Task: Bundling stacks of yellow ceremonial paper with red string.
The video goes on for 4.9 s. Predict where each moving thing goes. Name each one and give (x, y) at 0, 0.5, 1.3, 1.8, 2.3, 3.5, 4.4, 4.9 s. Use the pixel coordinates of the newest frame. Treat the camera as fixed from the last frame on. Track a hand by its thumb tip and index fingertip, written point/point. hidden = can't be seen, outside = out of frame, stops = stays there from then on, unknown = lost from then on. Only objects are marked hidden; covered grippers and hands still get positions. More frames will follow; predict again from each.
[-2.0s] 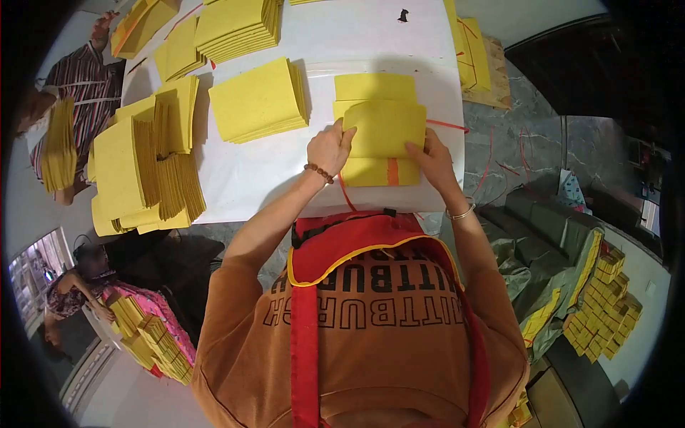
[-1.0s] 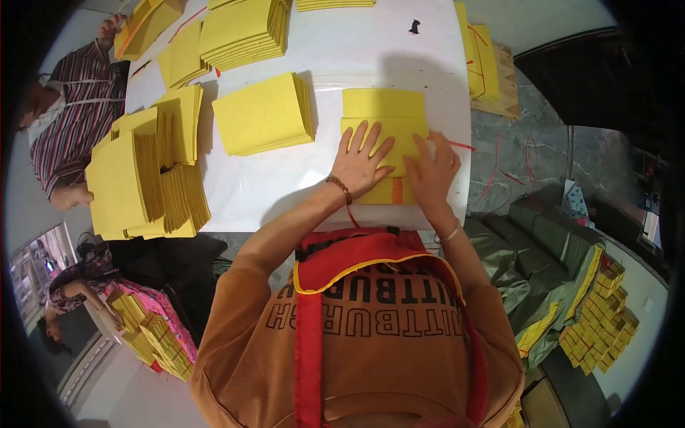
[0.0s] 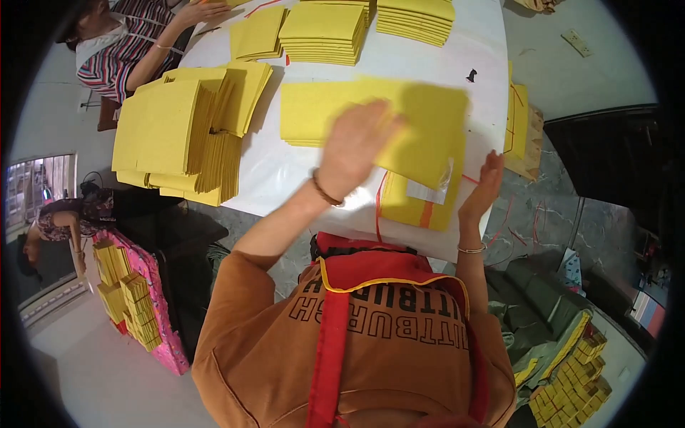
batch of yellow ceremonial paper: (409, 128) (325, 110) stops
batch of yellow ceremonial paper with silver foil: (425, 193) (425, 193) (425, 193) (425, 193) (433, 175) stops
left hand: (379, 141)/(398, 117) (313, 129)/(328, 103) (316, 148)/(333, 113) (389, 202)/(409, 181) (402, 207)/(405, 201) (396, 206)/(409, 174) (413, 202)/(431, 182) (387, 213)/(410, 180)
right hand: (500, 171)/(503, 155) (361, 156)/(361, 132) (373, 164)/(375, 140) (449, 202)/(454, 188) (453, 190)/(445, 181) (445, 196)/(442, 190) (437, 210)/(446, 182) (440, 207)/(441, 195)

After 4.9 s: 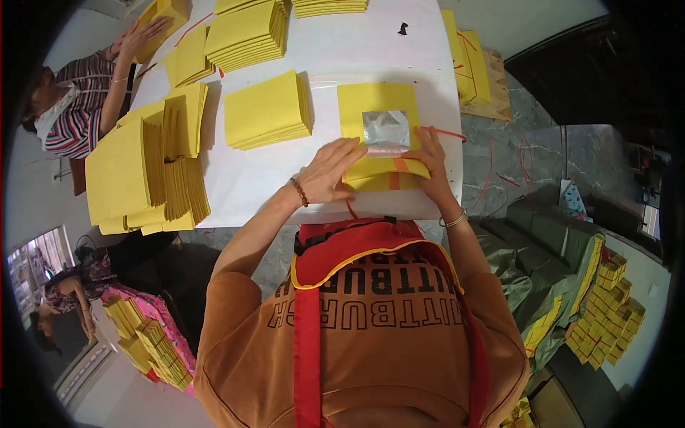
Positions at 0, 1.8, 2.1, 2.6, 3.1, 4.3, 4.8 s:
batch of yellow ceremonial paper with silver foil: (381, 135) (381, 144) (380, 146) (383, 154) (383, 137) (377, 134) (375, 136)
left hand: (354, 188)/(365, 148) (358, 166)/(362, 141) (369, 186)/(380, 168) (351, 203)/(372, 175) (359, 153)/(351, 148) (388, 152)/(389, 124) (379, 164)/(384, 134)
right hand: (408, 167)/(404, 155) (410, 170)/(417, 140) (410, 181)/(407, 155) (411, 186)/(404, 171) (407, 153)/(408, 138) (403, 142)/(410, 123) (387, 152)/(393, 128)

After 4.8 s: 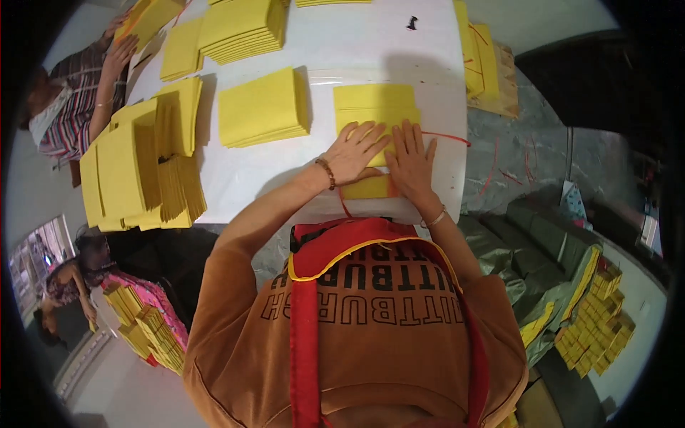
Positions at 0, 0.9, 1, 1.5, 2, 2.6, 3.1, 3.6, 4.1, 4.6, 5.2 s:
batch of yellow ceremonial paper with silver foil: (378, 136) (265, 104) (263, 105) (266, 105) (256, 105) stops
batch of yellow ceremonial paper with silver foil: (375, 144) (375, 144) (375, 144) (375, 144) (375, 144) (380, 145) (382, 149) (385, 139) (391, 149) (386, 150) (415, 138)
left hand: (380, 165)/(387, 134) (257, 120)/(270, 98) (254, 119)/(268, 96) (271, 136)/(275, 103) (271, 143)/(280, 104) (374, 178)/(380, 165) (364, 173)/(364, 170) (366, 179)/(376, 168) (366, 184)/(380, 164) (365, 180)/(373, 163) (370, 135)/(378, 98)
right hand: (390, 153)/(397, 128) (419, 139)/(415, 128) (416, 138)/(412, 128) (298, 129)/(289, 107) (400, 116)/(400, 99) (411, 141)/(412, 129) (422, 147)/(414, 141) (427, 150)/(422, 133) (425, 164)/(427, 156) (416, 170)/(425, 144) (449, 153)/(448, 138)

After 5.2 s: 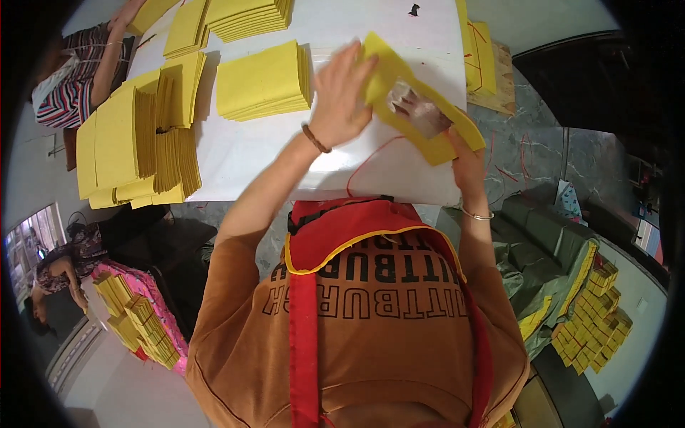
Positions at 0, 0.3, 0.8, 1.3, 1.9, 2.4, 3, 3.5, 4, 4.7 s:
batch of yellow ceremonial paper with silver foil: (417, 105) (414, 110) (410, 103) (384, 114) (382, 122) (380, 127) (385, 101) stops
left hand: (372, 106)/(380, 68) (379, 87)/(381, 75) (368, 91)/(385, 74) (363, 137)/(376, 123) (357, 150)/(364, 128) (346, 144)/(355, 126) (353, 108)/(345, 98) (349, 98)/(340, 89) (352, 76)/(342, 78) (356, 71)/(363, 74)
right hand: (449, 129)/(448, 114) (437, 126)/(434, 112) (431, 120)/(426, 111) (450, 126)/(439, 113) (406, 145)/(399, 130) (404, 144)/(399, 130) (411, 119)/(425, 103) (408, 117)/(417, 101) (406, 118)/(415, 103) (412, 124)/(416, 117)

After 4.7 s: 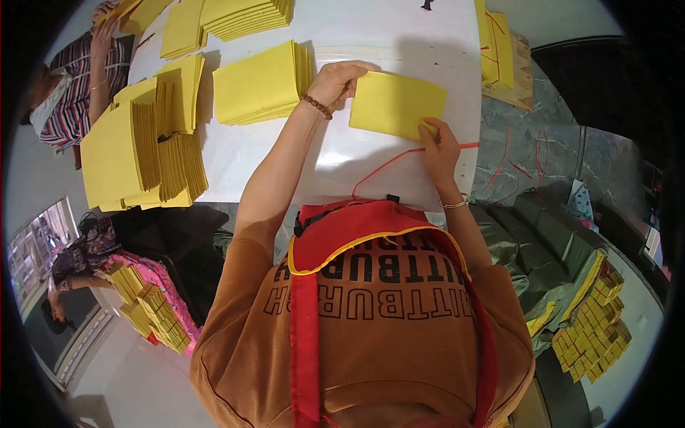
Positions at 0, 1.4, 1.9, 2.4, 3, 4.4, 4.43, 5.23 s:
batch of yellow ceremonial paper with silver foil: (397, 106) (406, 121) stops
left hand: (364, 72)/(371, 74) (367, 104)/(378, 101) (360, 106)/(378, 106) (359, 109)/(376, 109) (361, 113)/(369, 112) (370, 104)/(367, 100) (372, 103)/(369, 98) (373, 108)/(364, 107)
right hand: (423, 128)/(427, 121) (432, 141)/(435, 133) unknown

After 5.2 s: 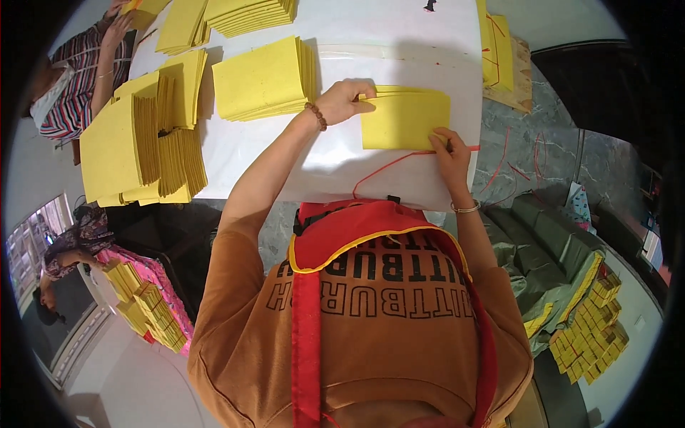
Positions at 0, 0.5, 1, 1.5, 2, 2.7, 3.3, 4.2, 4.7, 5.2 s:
batch of yellow ceremonial paper with silver foil: (405, 119) (405, 117) (406, 122) (403, 145) (407, 116) (404, 115) (404, 108) (407, 109) (291, 56) (240, 56)
left hand: (375, 106)/(366, 105) (380, 97)/(378, 91) (385, 124)/(391, 107) (377, 170)/(390, 158) (383, 113)/(376, 109) (375, 103)/(368, 95) (410, 138)/(417, 113) (398, 135)/(411, 110) (263, 87)/(262, 57) (218, 107)/(214, 80)
right hand: (432, 139)/(435, 132) (433, 137)/(439, 126) (435, 151)/(436, 140) (427, 174)/(422, 159) (433, 133)/(453, 108) (431, 129)/(436, 117) (415, 123)/(419, 98) (441, 106)/(438, 90) (423, 91)/(417, 81) (316, 62)/(309, 55)

